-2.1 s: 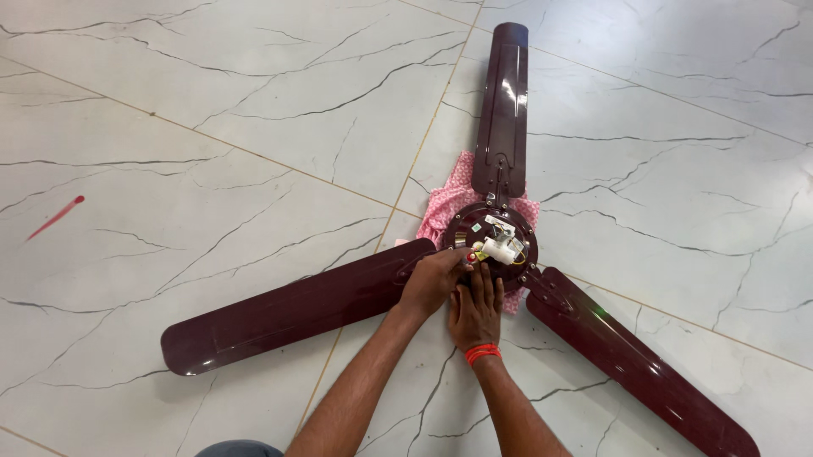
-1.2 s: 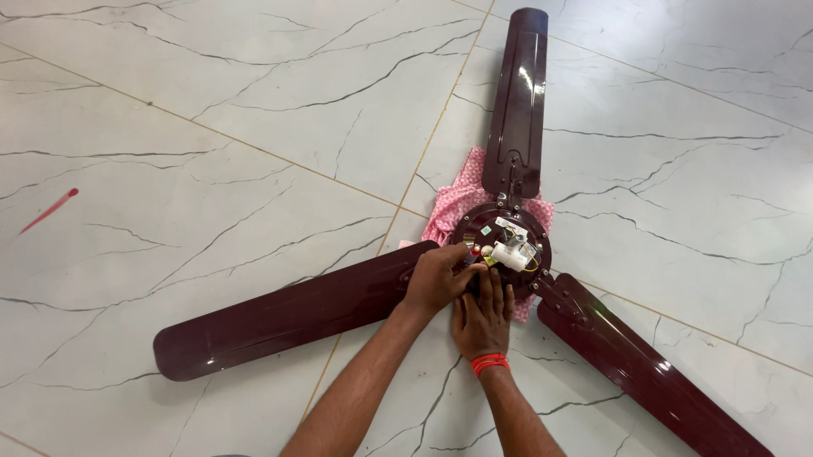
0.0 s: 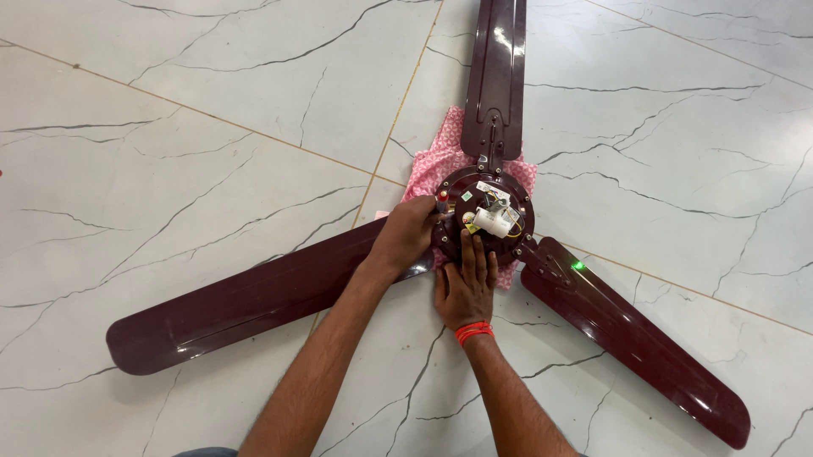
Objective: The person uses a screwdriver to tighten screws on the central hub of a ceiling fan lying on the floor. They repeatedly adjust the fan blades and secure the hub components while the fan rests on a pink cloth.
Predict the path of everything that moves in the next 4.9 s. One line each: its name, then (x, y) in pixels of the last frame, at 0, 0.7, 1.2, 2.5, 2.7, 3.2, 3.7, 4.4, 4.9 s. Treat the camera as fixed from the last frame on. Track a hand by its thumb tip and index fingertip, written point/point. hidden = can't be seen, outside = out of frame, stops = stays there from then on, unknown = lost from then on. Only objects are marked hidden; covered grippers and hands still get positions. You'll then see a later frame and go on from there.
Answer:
clear screwdriver with red cap: (442, 204) (448, 206) (452, 209) hidden hidden (462, 206) (453, 195) (435, 268) (461, 278)
left hand: (441, 215)/(432, 214) (453, 219)/(436, 214) (455, 216)/(466, 172) (454, 218)/(477, 191) (452, 211)/(477, 202) (467, 217)/(467, 193) (466, 201)/(459, 184) (429, 284)/(433, 268) (455, 306)/(457, 290)
right hand: (440, 269)/(447, 273) (442, 268)/(448, 272) (443, 267)/(449, 271) (444, 268)/(450, 271) (444, 267)/(450, 270) (445, 267)/(450, 270) (442, 267)/(449, 268) (442, 274)/(450, 266) (448, 292)/(461, 284)

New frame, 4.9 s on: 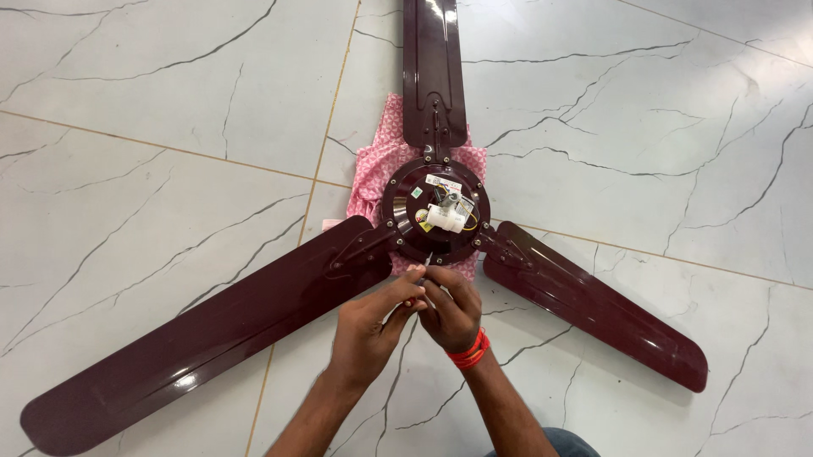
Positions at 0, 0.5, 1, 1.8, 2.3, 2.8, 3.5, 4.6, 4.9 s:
clear screwdriver with red cap: (423, 274) (510, 224) (507, 227) (484, 225) (473, 226) (472, 222) (458, 228) stops
left hand: (420, 305)/(419, 288) (373, 297)/(368, 245) (357, 293)/(361, 236) (461, 243)/(412, 189) (448, 226)/(418, 188) (429, 219)/(403, 185) (424, 217)/(402, 186) (432, 224)/(411, 191) (422, 222)/(416, 193)
right hand: (412, 290)/(423, 280) (518, 225)/(531, 217) (513, 225)/(523, 220) (493, 219)/(496, 218) (484, 227)/(474, 243) (481, 219)/(470, 229) (463, 230)/(455, 245) stops

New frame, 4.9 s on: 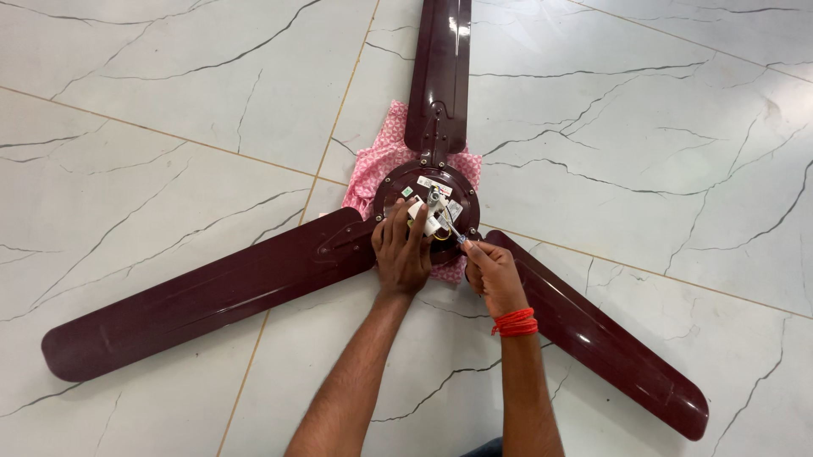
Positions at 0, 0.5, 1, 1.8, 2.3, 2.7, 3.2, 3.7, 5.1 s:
right hand: (469, 240)/(464, 257) (462, 244)/(456, 256) (457, 249)/(462, 236) (459, 244)/(465, 235) (463, 244)/(467, 235) (464, 241)/(469, 237) (463, 237)/(470, 236) (461, 236)/(470, 230) (462, 236)/(463, 238)

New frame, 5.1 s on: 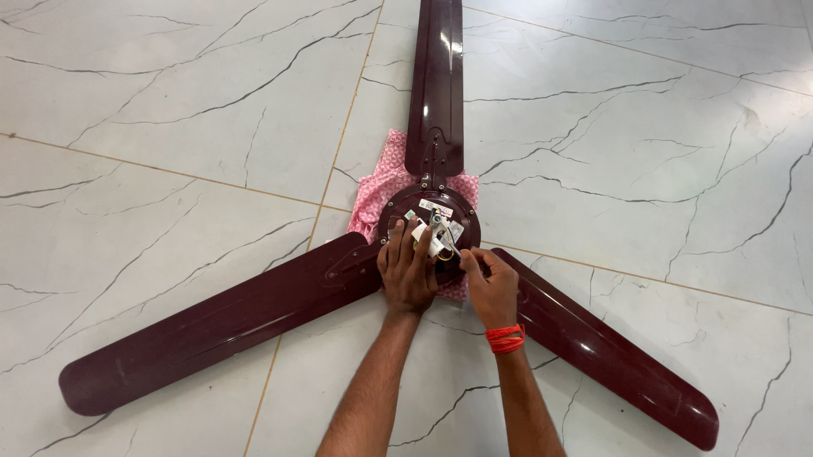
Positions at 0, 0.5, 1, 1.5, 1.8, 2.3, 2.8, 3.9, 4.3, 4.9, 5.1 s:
clear screwdriver with red cap: (462, 256) (462, 257) (466, 259) (468, 260) (468, 260) (468, 260) (467, 261) (468, 259) (468, 262) (492, 251) (506, 248)
right hand: (462, 254)/(464, 256) (460, 255)/(463, 251) (459, 258)/(470, 252) (460, 257)/(473, 251) (460, 256)/(470, 253) (459, 259)/(474, 247) (458, 259)/(472, 252) (464, 258)/(473, 261) (459, 262)/(473, 262) (485, 250)/(490, 254) (499, 249)/(504, 248)

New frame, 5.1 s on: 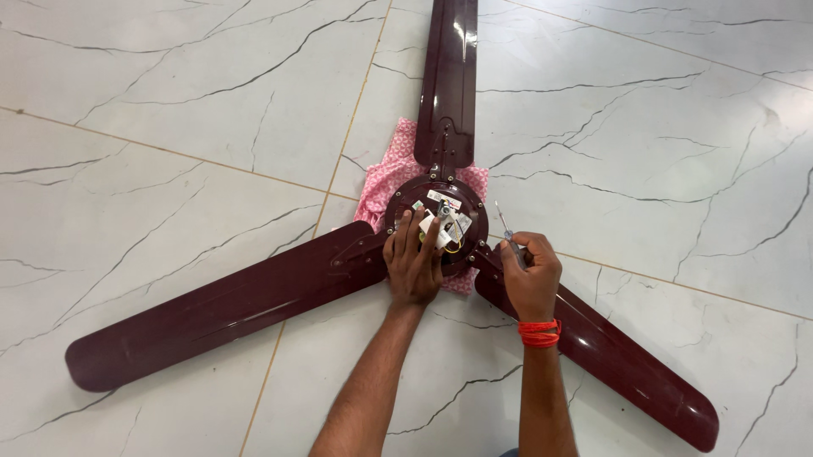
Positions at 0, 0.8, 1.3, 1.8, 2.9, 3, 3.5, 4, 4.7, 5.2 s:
clear screwdriver with red cap: (512, 242) (502, 239) (520, 246) (507, 254) (502, 256) (503, 257) (497, 257) (508, 261) (504, 275) (499, 274)
left hand: (437, 245)/(436, 217) (431, 313)/(416, 268) (431, 313)/(419, 269) (435, 314)/(423, 269) stops
right hand: (505, 243)/(509, 242) (497, 238)/(505, 234) (510, 242)/(532, 225) (501, 250)/(524, 233) (492, 254)/(515, 234) (494, 255)/(516, 236) (489, 260)/(500, 238) (502, 255)/(529, 247) (507, 267)/(503, 281) (501, 277)/(507, 269)

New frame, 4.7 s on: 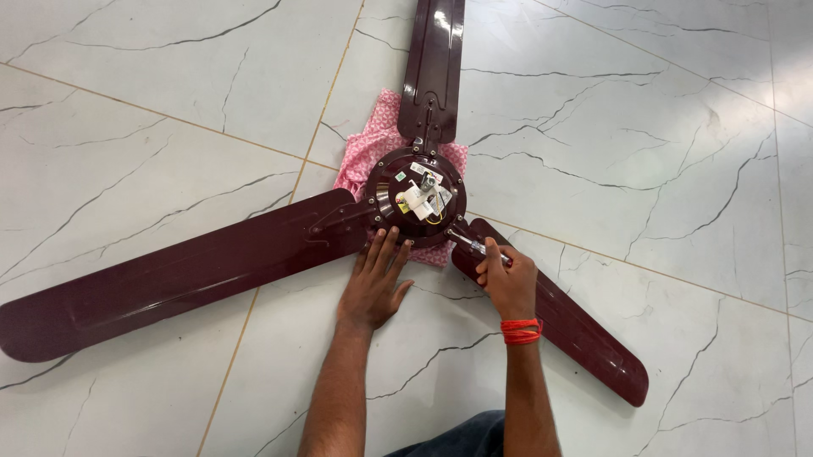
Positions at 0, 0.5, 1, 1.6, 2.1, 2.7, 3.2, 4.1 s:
clear screwdriver with red cap: (483, 249) (478, 248) (474, 246) (474, 244) (471, 232) (468, 234) (461, 230) (464, 226)
right hand: (487, 241)/(481, 255) (480, 250)/(484, 244) (479, 248)/(485, 242) (479, 246)/(477, 247) (470, 226)/(496, 246) (472, 238)/(490, 242) (475, 238)/(482, 236) (479, 234)/(484, 238)

